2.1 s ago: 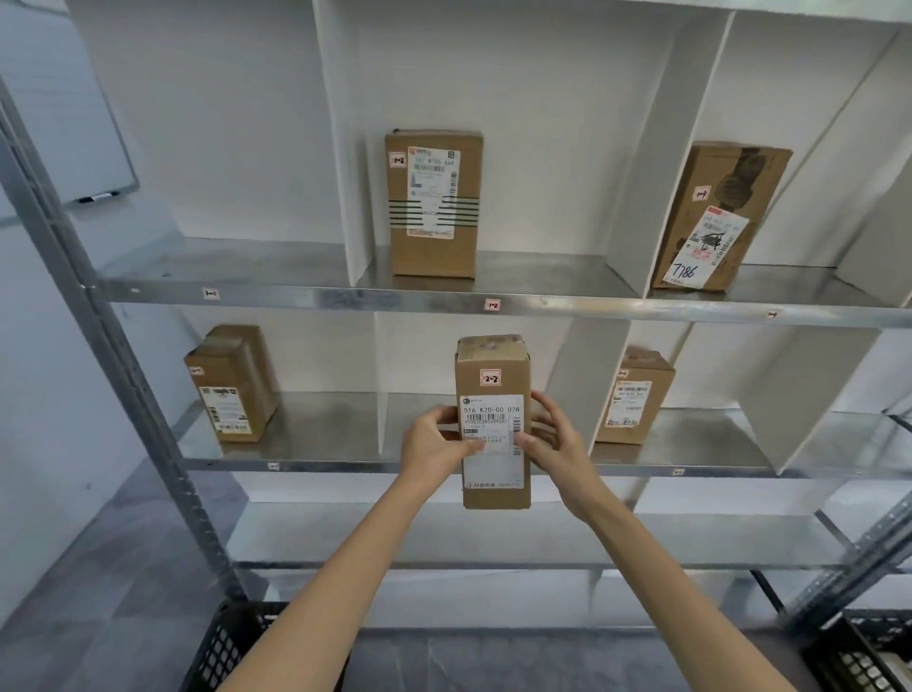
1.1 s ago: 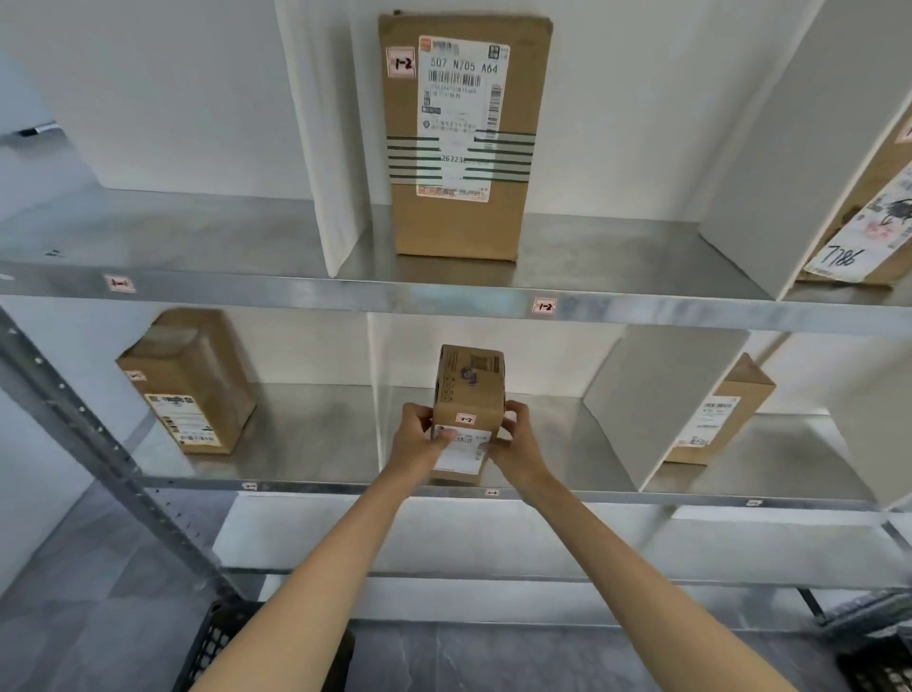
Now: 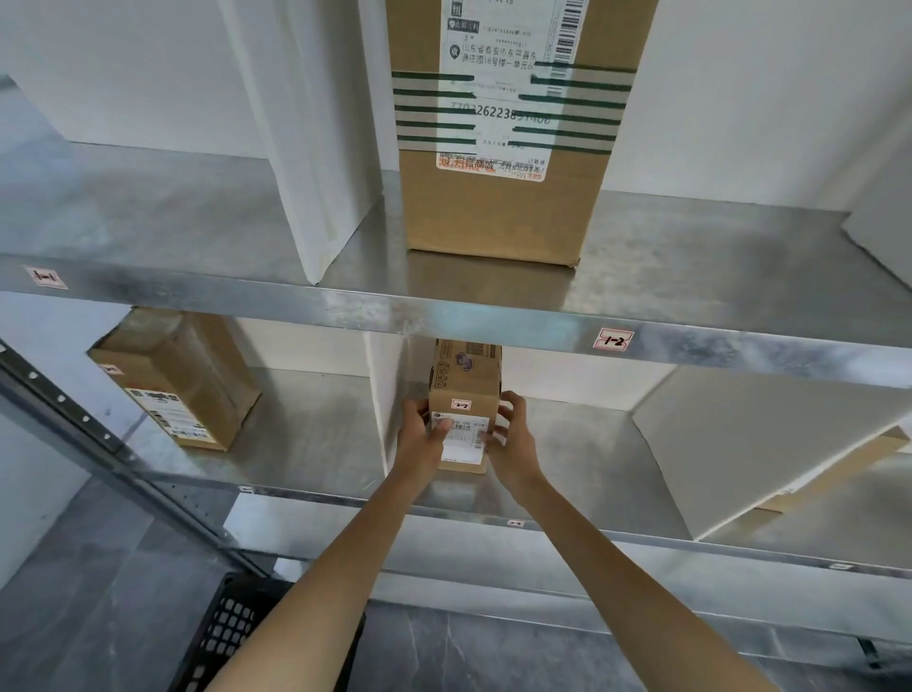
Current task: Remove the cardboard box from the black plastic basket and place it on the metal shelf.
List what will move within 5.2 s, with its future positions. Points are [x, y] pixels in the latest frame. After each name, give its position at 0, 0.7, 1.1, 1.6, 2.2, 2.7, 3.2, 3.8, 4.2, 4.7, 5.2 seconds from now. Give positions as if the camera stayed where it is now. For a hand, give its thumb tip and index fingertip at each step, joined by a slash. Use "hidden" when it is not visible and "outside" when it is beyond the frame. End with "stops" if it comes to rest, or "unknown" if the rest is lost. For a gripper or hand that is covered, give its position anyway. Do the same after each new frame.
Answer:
cardboard box with white label marked 1-1: hidden hidden [303, 665] [303, 665] [303, 665] [302, 660] [180, 667] outside outside outside outside
left hand: [448, 415]/[433, 403] [428, 491]/[435, 480] [184, 667]/[229, 663] outside outside/[194, 689] [303, 683]/[295, 682] outside outside outside outside outside
right hand: [483, 434]/[496, 398] [482, 498]/[507, 446] [320, 665]/[323, 604] outside [268, 637]/[262, 647] [306, 657]/[317, 645] [198, 644]/[205, 633] outside outside outside outside/[93, 343]

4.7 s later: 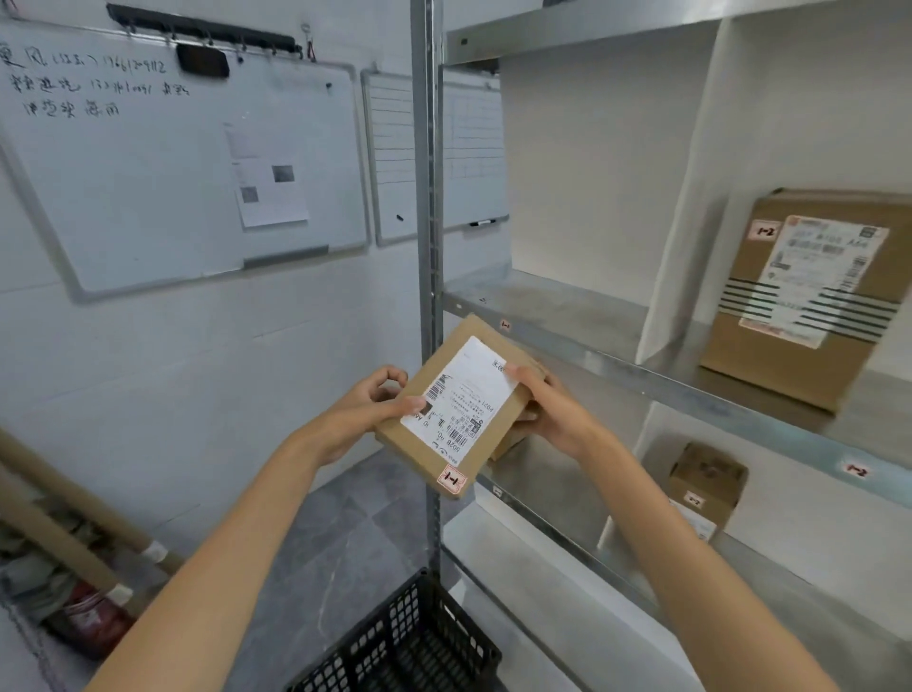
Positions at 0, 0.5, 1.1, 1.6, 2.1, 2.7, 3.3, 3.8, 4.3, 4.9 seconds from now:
cardboard box with white label marked 1-1: [460, 404] [480, 342] [492, 368] [497, 369] [516, 316] [508, 240] [504, 255] [512, 251] stops
left hand: [425, 402]/[415, 393] [447, 379]/[435, 369] [453, 339]/[452, 313] [459, 324]/[467, 315] [471, 305]/[471, 281] [472, 228]/[475, 211] [475, 245]/[475, 238] [483, 242]/[483, 236] [466, 245]/[467, 229] [452, 258]/[463, 249]
right hand: [505, 373]/[506, 361] [527, 351]/[559, 352] [528, 364]/[548, 328] [515, 392]/[558, 348] [544, 340]/[572, 305] [523, 255]/[549, 226] [509, 257]/[533, 241] [516, 253]/[540, 237] [521, 246]/[557, 229] [510, 272]/[524, 248]

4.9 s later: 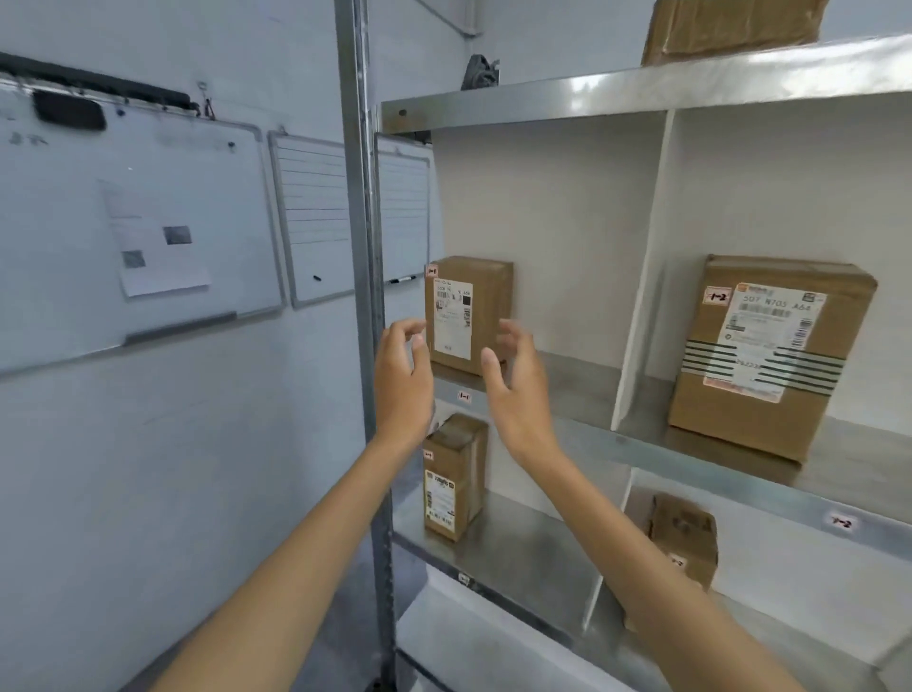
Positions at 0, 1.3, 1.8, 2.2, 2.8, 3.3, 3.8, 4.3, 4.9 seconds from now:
cardboard box with blue leaf print and blue tape: hidden outside outside outside outside outside [264, 618] [586, 604] outside
right hand: [487, 348]/[498, 320] outside outside outside outside outside outside/[384, 539] outside/[684, 566] outside/[869, 690]

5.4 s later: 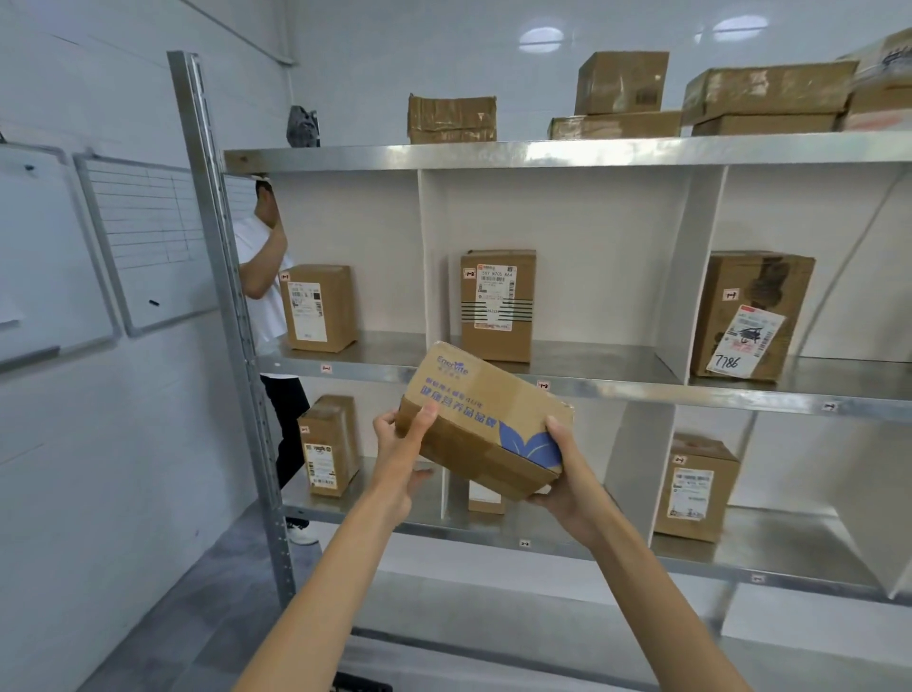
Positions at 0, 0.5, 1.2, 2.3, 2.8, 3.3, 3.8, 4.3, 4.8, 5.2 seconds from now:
cardboard box with blue leaf print and blue tape: [484, 421] [514, 447] [546, 438] [606, 454] [735, 487] outside outside outside outside outside
left hand: [438, 403]/[413, 413] [443, 398]/[470, 412] [481, 470]/[463, 434] [550, 456]/[528, 406] [696, 472]/[666, 425] outside/[890, 464] outside outside outside outside
right hand: [545, 421]/[520, 422] [572, 452]/[586, 389] [613, 448]/[619, 382] [636, 442]/[666, 413] [783, 452]/[832, 451] outside outside outside outside outside

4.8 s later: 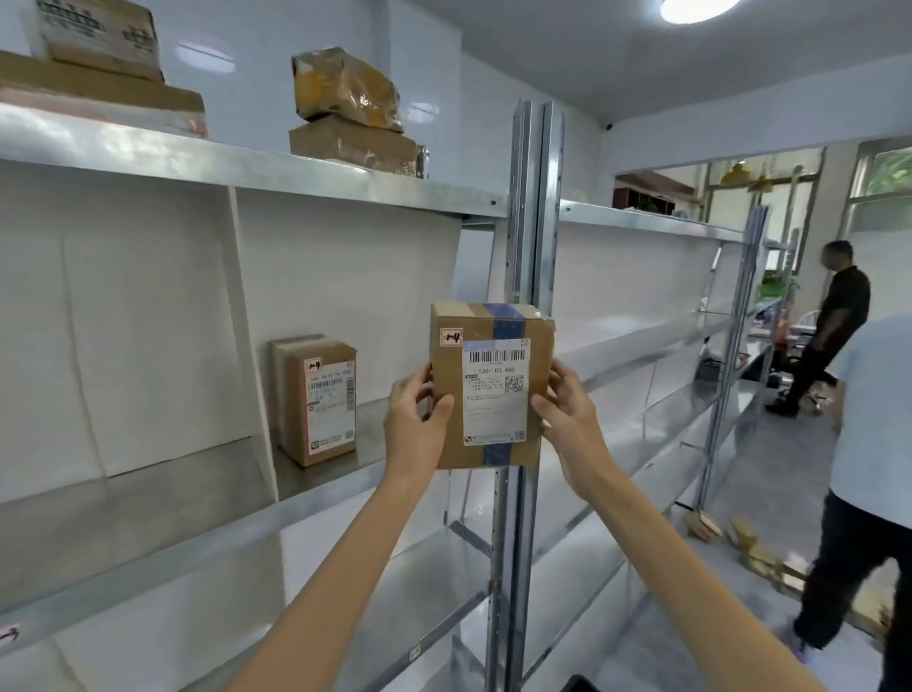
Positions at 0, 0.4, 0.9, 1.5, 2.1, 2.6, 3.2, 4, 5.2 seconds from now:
cardboard box with blue leaf print and blue tape: [490, 385] [458, 359] [430, 368] [426, 363] [467, 356] hidden hidden hidden hidden
left hand: [447, 390]/[430, 355] [424, 374]/[416, 344] [400, 389]/[388, 364] [399, 388]/[384, 367] [421, 367]/[411, 335] unknown
right hand: [531, 394]/[538, 358] [485, 373]/[483, 336] [454, 382]/[452, 347] [448, 377]/[447, 340] [453, 353]/[454, 315] outside unknown

